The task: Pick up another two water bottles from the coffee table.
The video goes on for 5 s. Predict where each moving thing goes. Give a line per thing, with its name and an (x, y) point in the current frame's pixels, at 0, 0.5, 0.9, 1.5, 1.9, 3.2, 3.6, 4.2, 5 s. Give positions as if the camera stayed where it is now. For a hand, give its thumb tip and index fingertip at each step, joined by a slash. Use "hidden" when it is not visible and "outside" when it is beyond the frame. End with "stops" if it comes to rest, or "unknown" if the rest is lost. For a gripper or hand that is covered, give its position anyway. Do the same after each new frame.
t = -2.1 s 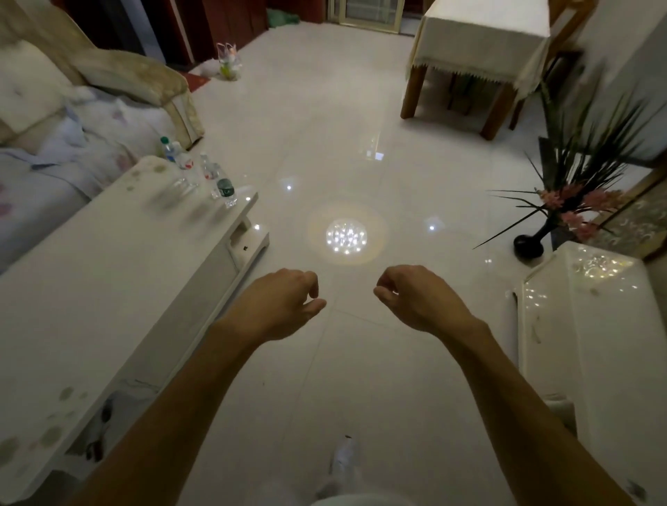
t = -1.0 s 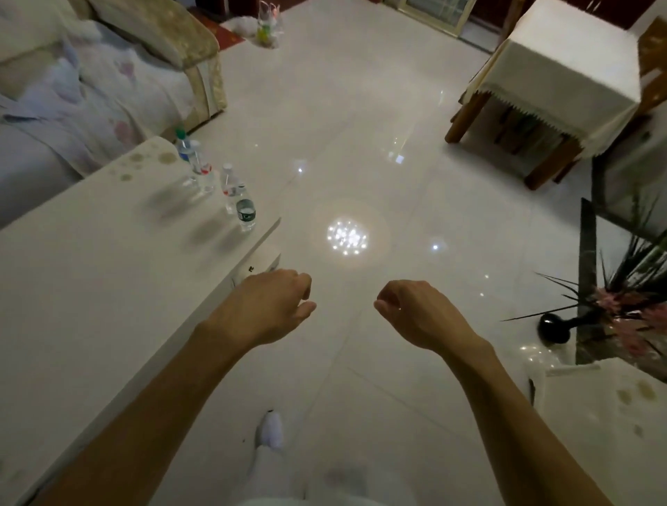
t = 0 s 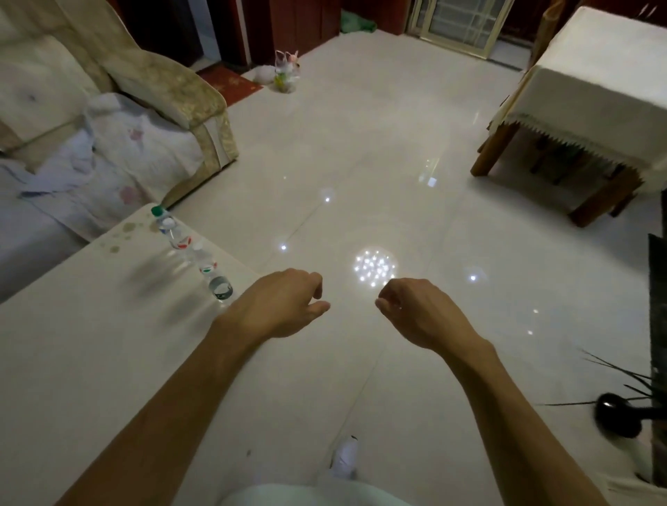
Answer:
green-label bottle with white and green cap: (219, 286) (219, 286) (219, 286) (219, 286) (219, 286) (219, 286) (219, 286) (218, 284) (155, 249)
red-label bottle with white cap: (207, 267) (207, 267) (207, 267) (207, 267) (207, 267) (207, 267) (207, 267) (208, 264) (144, 209)
left hand: (330, 299)/(320, 288) (293, 237)/(284, 234) (234, 182)/(229, 185) (195, 166)/(189, 174) (187, 162)/(183, 175) (185, 257)/(191, 266) (219, 277)/(208, 285) (225, 272)/(206, 289) (165, 229)/(146, 253)
right hand: (379, 297)/(384, 308) (332, 232)/(337, 237) (267, 177)/(275, 186) (216, 149)/(225, 158) (200, 138)/(207, 146) (186, 223)/(188, 226) (204, 243)/(187, 247) (221, 264)/(198, 267) (154, 212)/(140, 213)

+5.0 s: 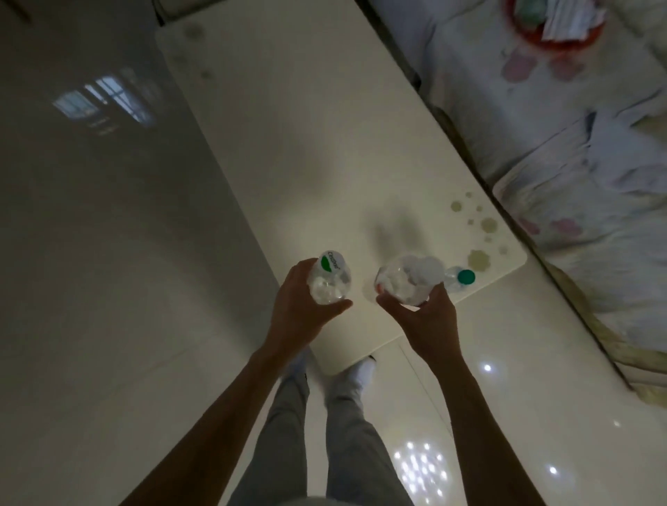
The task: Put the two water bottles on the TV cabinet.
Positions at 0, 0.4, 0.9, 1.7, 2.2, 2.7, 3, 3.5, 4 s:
green-label bottle with white and green cap: (329, 280) (324, 269) (214, 296) outside outside outside outside outside outside
red-label bottle with white cap: (404, 281) (450, 270) (360, 284) outside outside outside outside outside outside
left hand: (352, 304)/(324, 267) (368, 308)/(317, 258) (263, 341)/(192, 289) outside outside outside outside outside outside
right hand: (378, 299)/(409, 271) (416, 293)/(457, 248) (324, 324)/(369, 253) outside outside outside outside outside outside

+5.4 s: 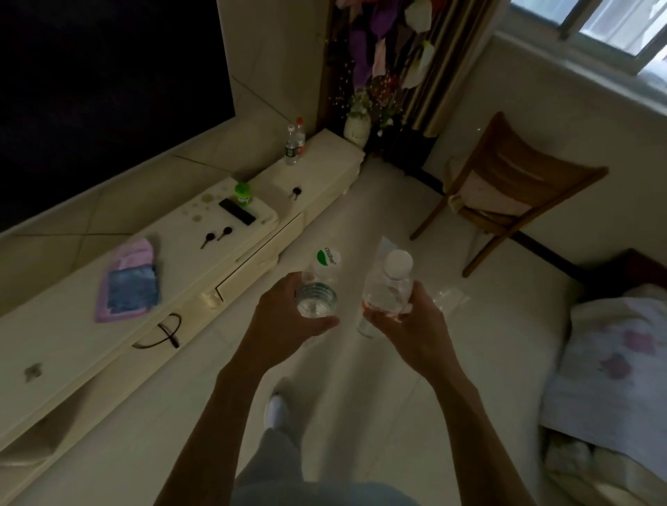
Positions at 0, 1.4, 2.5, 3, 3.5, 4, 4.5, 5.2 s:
green-label bottle with white and green cap: (318, 293) (389, 115) (326, 63) (313, 80) (315, 126) (305, 145) stops
red-label bottle with white cap: (386, 293) (425, 113) (346, 45) (333, 68) (325, 114) (315, 133) (310, 139) (309, 139)
left hand: (340, 320)/(315, 280) (399, 135)/(384, 120) (338, 73)/(323, 68) (326, 87)/(308, 85) (326, 130)/(310, 128) (313, 149)/(299, 148) (310, 150)/(296, 149) (309, 140)/(305, 141)
right hand: (365, 311)/(386, 284) (411, 123)/(419, 115) (339, 64)/(344, 47) (328, 75)/(332, 75) (324, 125)/(323, 117) (312, 141)/(313, 132) (309, 146)/(309, 137) (326, 123)/(323, 121)

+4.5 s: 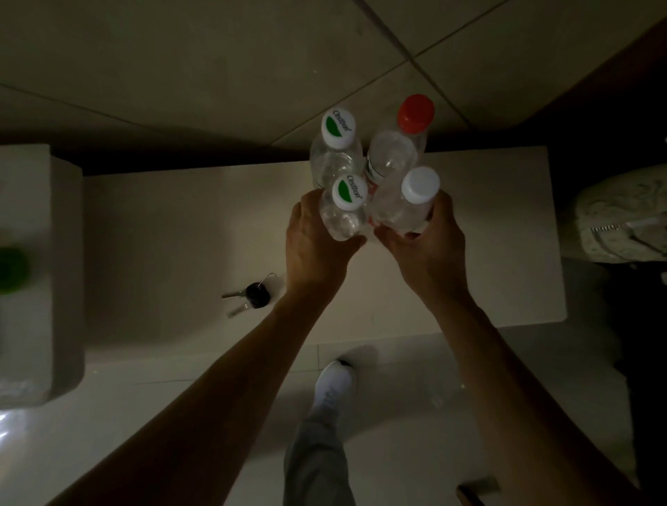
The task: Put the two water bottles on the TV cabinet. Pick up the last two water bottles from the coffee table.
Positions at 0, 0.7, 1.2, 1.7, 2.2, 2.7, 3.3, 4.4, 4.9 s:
green-label bottle with white and green cap: (344, 211) (326, 228) (326, 228) (326, 228) (326, 228) (326, 228) hidden hidden hidden
red-label bottle with white cap: (400, 203) (386, 211) (386, 211) (386, 211) (386, 211) hidden hidden hidden hidden
left hand: (367, 236)/(329, 196) (252, 323)/(252, 296) unknown
right hand: (372, 225)/(418, 185) (472, 287)/(478, 234) unknown

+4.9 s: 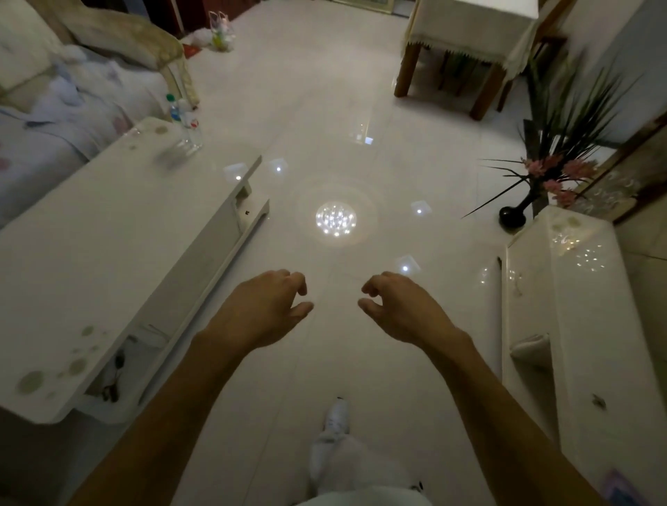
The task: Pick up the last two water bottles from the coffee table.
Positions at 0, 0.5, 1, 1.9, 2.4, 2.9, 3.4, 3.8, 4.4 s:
left hand: (316, 300)/(309, 285) (309, 194)/(300, 189) (267, 132)/(262, 131) (266, 64)/(263, 66) (284, 34)/(279, 37) (254, 3)/(248, 6) outside outside outside
right hand: (359, 298)/(362, 284) (352, 190)/(354, 187) (304, 139)/(309, 140) (293, 75)/(297, 78) (309, 43)/(311, 47) (277, 8)/(280, 13) outside outside outside

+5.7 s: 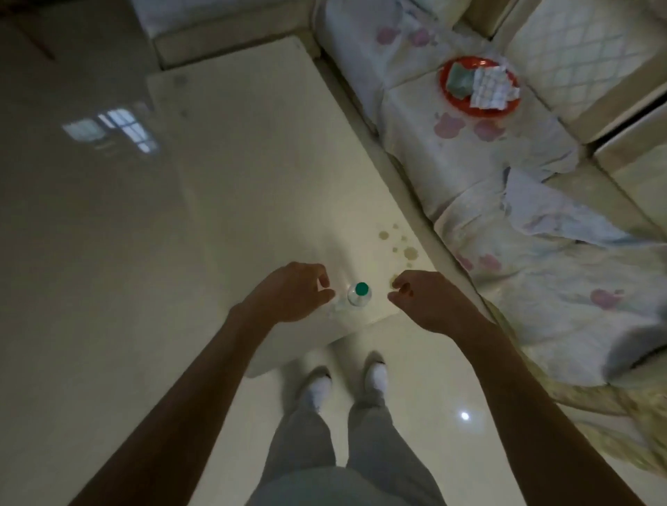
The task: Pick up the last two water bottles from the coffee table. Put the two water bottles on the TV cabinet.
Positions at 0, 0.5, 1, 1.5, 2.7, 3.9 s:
red-label bottle with white cap: (336, 303) (336, 303) (334, 303) (325, 308) outside outside
blue-label bottle with green cap: (360, 294) (360, 294) (364, 294) (367, 293) (172, 405) outside
left hand: (333, 291)/(324, 286) (320, 317)/(316, 306) (345, 317)/(325, 294) (342, 320)/(320, 303) outside/(54, 490) outside
right hand: (389, 289)/(395, 282) (372, 304)/(376, 283) (358, 312)/(363, 287) (359, 313)/(368, 291) (175, 460)/(172, 386) outside

